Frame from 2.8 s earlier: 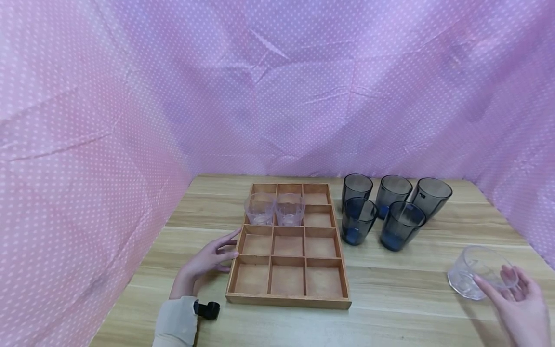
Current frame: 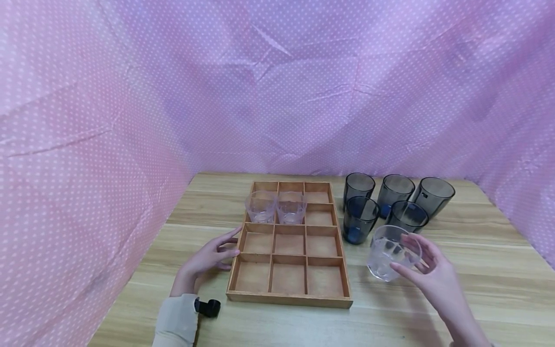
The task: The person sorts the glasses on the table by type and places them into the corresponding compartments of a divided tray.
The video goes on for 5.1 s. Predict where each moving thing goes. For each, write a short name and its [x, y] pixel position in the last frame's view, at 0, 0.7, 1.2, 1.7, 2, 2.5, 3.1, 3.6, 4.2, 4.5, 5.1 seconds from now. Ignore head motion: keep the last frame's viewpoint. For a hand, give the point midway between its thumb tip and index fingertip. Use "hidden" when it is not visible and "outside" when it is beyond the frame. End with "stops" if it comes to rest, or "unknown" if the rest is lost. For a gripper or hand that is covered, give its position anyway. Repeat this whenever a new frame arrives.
clear faceted glass: [392, 254] [355, 250] [333, 242] [322, 226] [320, 218] [325, 216] [321, 208] stops
right hand: [400, 251] [360, 244] [337, 233] [325, 220] [323, 212] [329, 209] [326, 200] [325, 196] [327, 192] [322, 196] [324, 202]

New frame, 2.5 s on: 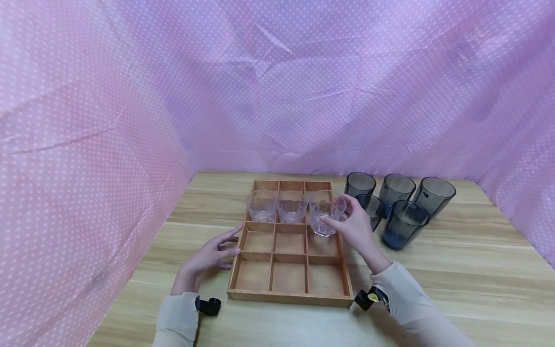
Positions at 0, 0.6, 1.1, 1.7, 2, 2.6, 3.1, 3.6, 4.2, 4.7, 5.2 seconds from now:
clear faceted glass: [326, 214] [322, 206] [323, 204] [322, 203] [322, 202] [321, 206] stops
right hand: [330, 208] [327, 198] [326, 195] [328, 191] [323, 195] [325, 200] [326, 204] [328, 204] [333, 206] [339, 209] [344, 212]

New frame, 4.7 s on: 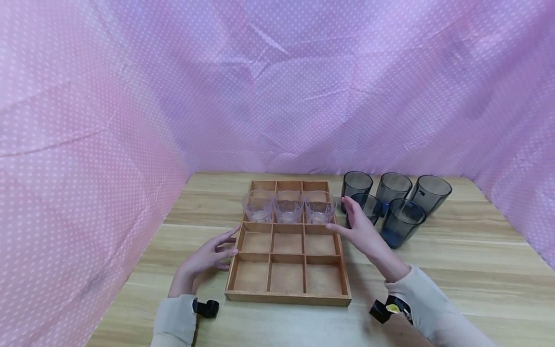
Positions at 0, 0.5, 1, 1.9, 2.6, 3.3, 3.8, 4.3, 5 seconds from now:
dark smoky glass: [366, 211] [366, 211] [366, 211] [366, 211] [362, 218] [359, 215] [358, 217] [359, 215] [329, 212]
right hand: [336, 210] [342, 212] [351, 212] [375, 204] [372, 209] [367, 210] [365, 211] [366, 208] [334, 203]

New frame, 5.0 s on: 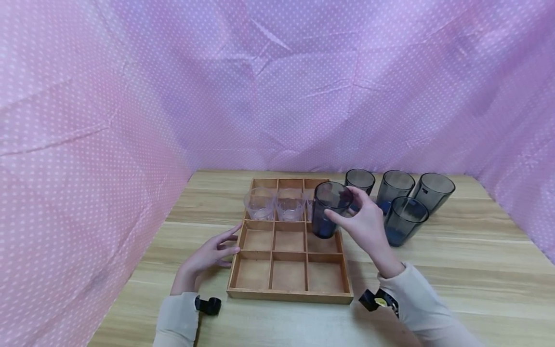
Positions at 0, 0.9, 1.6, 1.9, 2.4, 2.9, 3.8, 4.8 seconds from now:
dark smoky glass: [330, 209] [277, 213] [259, 217] [259, 220] [257, 226] stops
right hand: [335, 201] [278, 203] [259, 208] [258, 211] [256, 219] [255, 221] [256, 218] [303, 219]

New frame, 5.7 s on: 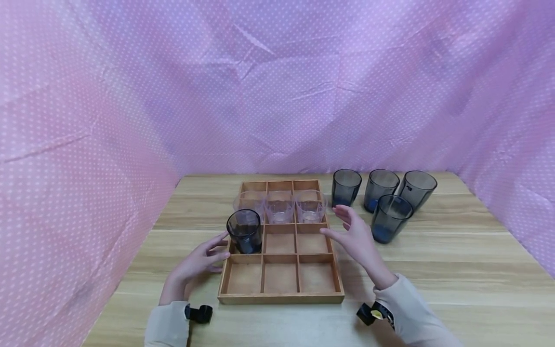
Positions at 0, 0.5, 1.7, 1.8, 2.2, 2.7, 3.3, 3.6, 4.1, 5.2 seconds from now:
dark smoky glass: [390, 219] [390, 219] [390, 219] [390, 219] [390, 219] [390, 219] [388, 219] [381, 218] [367, 218] [317, 226]
right hand: [328, 219] [346, 222] [391, 215] [398, 213] [405, 209] [400, 210] [395, 210] [388, 209] [373, 209] [319, 217]

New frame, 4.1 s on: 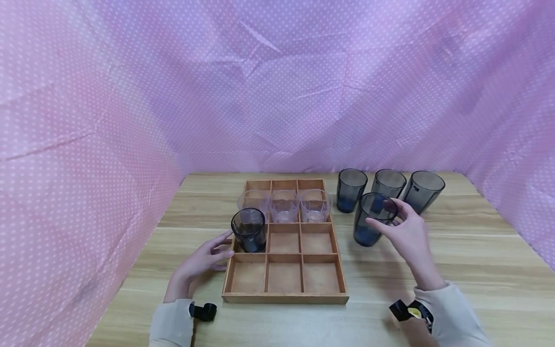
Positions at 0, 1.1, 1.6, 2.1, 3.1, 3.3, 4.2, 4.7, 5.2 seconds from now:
dark smoky glass: [373, 219] [322, 226] [305, 224] [288, 221] [287, 228] stops
right hand: [379, 210] [324, 217] [305, 214] [288, 212] [287, 220] [287, 224] [288, 226] [293, 221] [302, 218]

